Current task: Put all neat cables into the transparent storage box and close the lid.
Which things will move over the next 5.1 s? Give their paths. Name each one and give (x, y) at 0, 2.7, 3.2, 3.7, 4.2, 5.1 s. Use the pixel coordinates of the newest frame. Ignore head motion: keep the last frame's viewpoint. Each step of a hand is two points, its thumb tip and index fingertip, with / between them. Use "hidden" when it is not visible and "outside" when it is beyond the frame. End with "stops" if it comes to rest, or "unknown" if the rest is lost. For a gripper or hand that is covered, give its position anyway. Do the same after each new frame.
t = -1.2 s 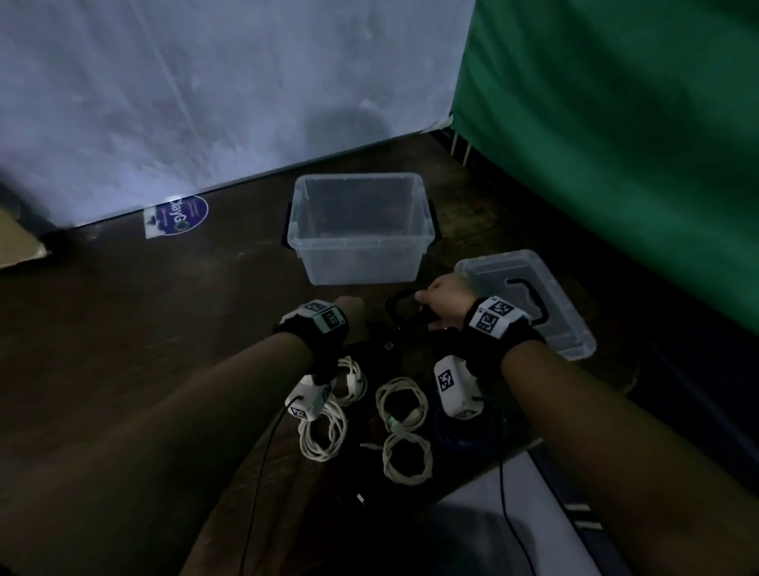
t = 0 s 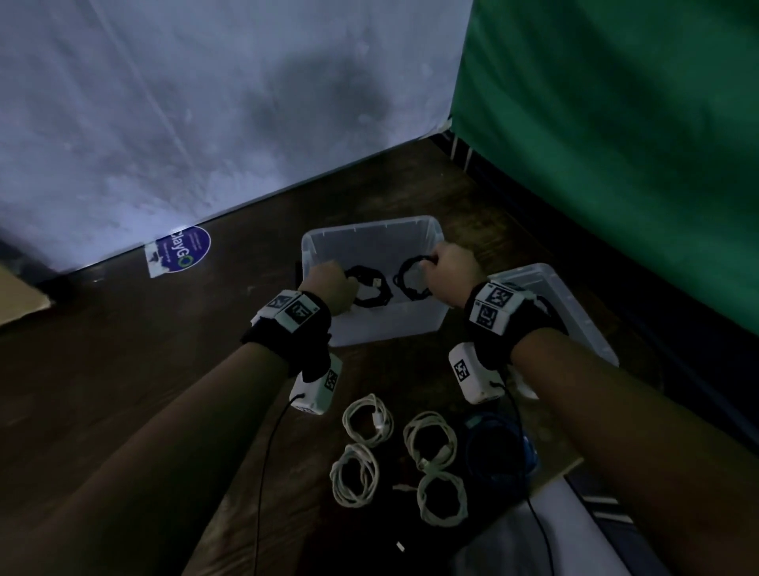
coiled black cable: (368, 286) (409, 328) (409, 328) (409, 328) (409, 328) hidden
small black cable coil: hidden (479, 362) (441, 276) (402, 321) (400, 345) (400, 345)
coiled white cable: (368, 420) hidden hidden (370, 350) stops
coiled white cable: (353, 475) (353, 475) (353, 475) (353, 475) (353, 475) (384, 370)
coiled white cable: (431, 441) (431, 441) (431, 441) (431, 441) (431, 441) (428, 424)
right hand: (423, 260)/(429, 266) (489, 375)/(496, 386) (462, 290)/(460, 284) (401, 314)/(428, 320) (403, 340)/(408, 346) (425, 399)/(428, 391)

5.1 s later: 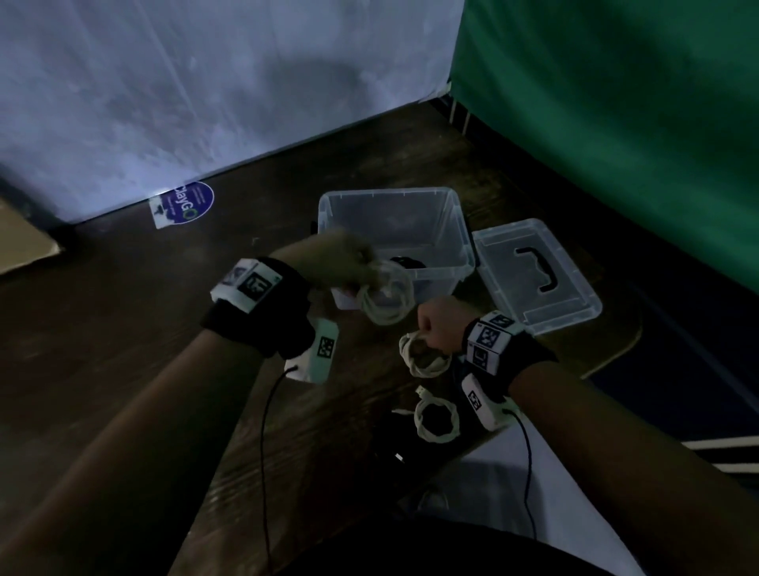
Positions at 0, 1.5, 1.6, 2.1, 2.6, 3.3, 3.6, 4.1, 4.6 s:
coiled white cable: (387, 292) (358, 251) stops
coiled white cable: (425, 354) (419, 264) (419, 264) (419, 264) (419, 264) hidden hidden hidden hidden
twisted white cable coil: (436, 419) (436, 419) (436, 419) (436, 419) (436, 419) (436, 419) (436, 419) (436, 419) (448, 378)
black cable with silver plug: (400, 445) (400, 445) (400, 445) (392, 435) (383, 347) (372, 251) stops
coiled blue cable: (490, 381) (490, 381) (490, 381) (475, 373) (466, 323) (426, 245) (412, 250) stops
left hand: (383, 274)/(374, 273) (402, 312)/(395, 319) (407, 342)/(407, 342) (398, 415)/(394, 380) (384, 346)/(380, 326) (361, 248)/(354, 246) unknown
right hand: (422, 332)/(425, 327) (468, 279)/(470, 280) (483, 306)/(479, 302) (491, 355)/(492, 356) (477, 311)/(465, 303) (438, 233)/(450, 237) (432, 228)/(439, 225) (492, 209)/(490, 217) (521, 329)/(525, 318)

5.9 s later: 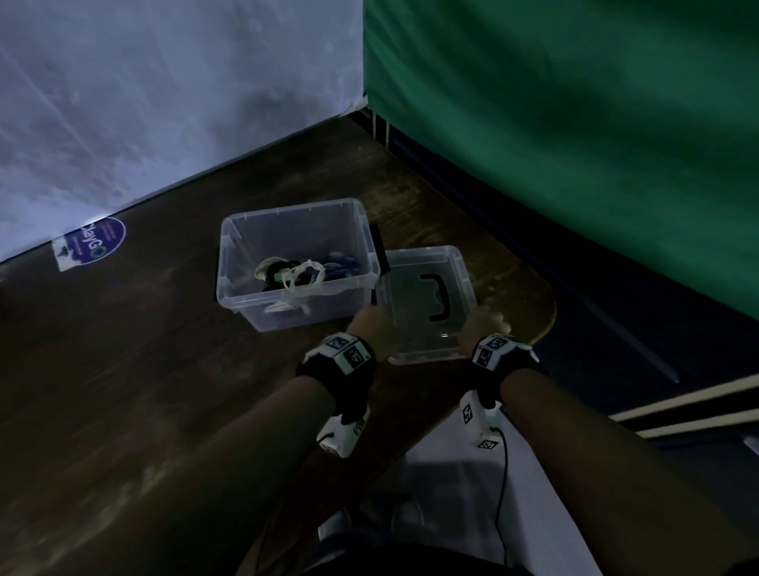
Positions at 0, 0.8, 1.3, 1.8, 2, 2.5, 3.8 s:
clear lid with black handle: (427, 303) (436, 290) (416, 206) (309, 240) (298, 242) stops
right hand: (466, 325)/(480, 316) (468, 331)/(478, 326) (432, 268)/(436, 267) (382, 247)/(378, 249) (371, 242)/(372, 240) (362, 229)/(369, 232) (329, 240)/(358, 232)

